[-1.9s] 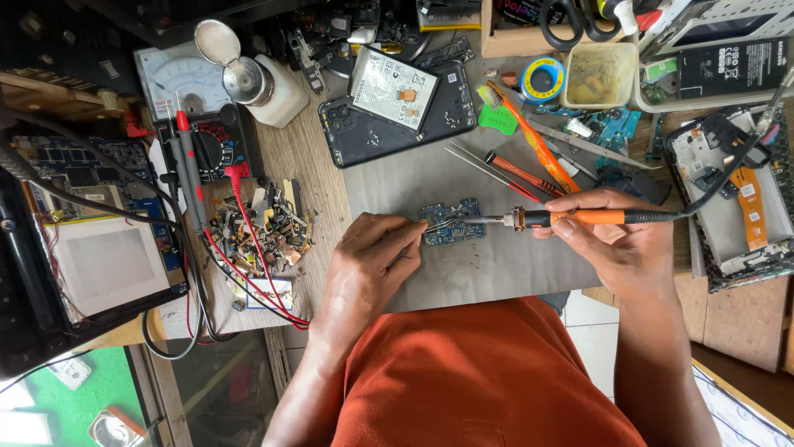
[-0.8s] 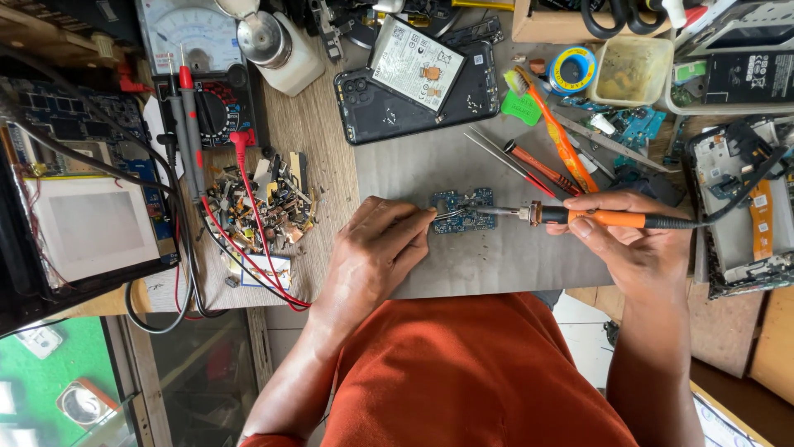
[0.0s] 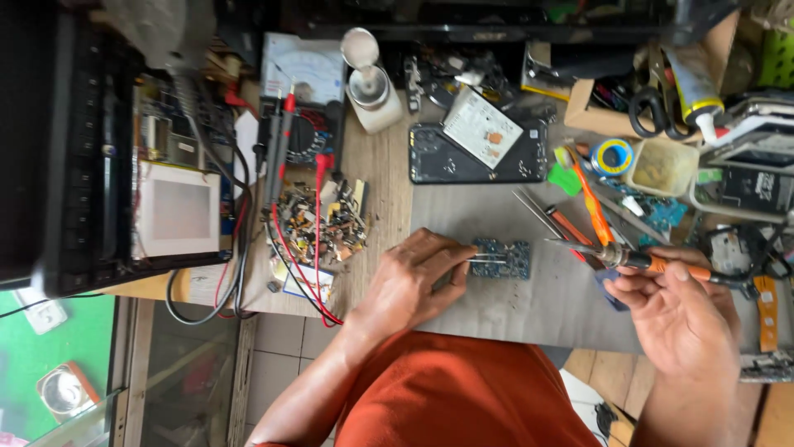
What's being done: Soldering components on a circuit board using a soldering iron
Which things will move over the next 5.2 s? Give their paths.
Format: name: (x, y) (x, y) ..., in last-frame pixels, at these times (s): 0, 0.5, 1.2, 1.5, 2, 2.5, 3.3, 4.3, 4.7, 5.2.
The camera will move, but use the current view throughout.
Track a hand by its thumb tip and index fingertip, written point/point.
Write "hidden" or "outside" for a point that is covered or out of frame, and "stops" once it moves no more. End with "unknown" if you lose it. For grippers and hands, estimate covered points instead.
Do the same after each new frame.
soldering iron with orange and black handle: (639, 261) (652, 258) (598, 249) (587, 244) (589, 249) (605, 248) (634, 258) (602, 230) (586, 256) (578, 260)
curved metal tweezers: (473, 258) (483, 255) (540, 330) (559, 339) (565, 324) (573, 303) (473, 253) (464, 239) (469, 251) (470, 249)
left hand: (468, 262)/(478, 251) (475, 261)/(484, 250) (564, 313)/(562, 297) (580, 326)/(595, 296) (586, 321)/(606, 269) (598, 299)/(620, 245) (488, 274)/(479, 248) (460, 247)/(467, 224) (467, 254)/(465, 241) (465, 253)/(465, 241)
right hand: (676, 271)/(653, 251) (725, 264)/(673, 251) (637, 271)/(629, 258) (637, 266)/(622, 253) (638, 263)/(610, 246) (665, 301)/(743, 330) (629, 263)/(651, 253) (585, 234)/(608, 222) (574, 255)/(588, 252) (566, 259)/(578, 259)

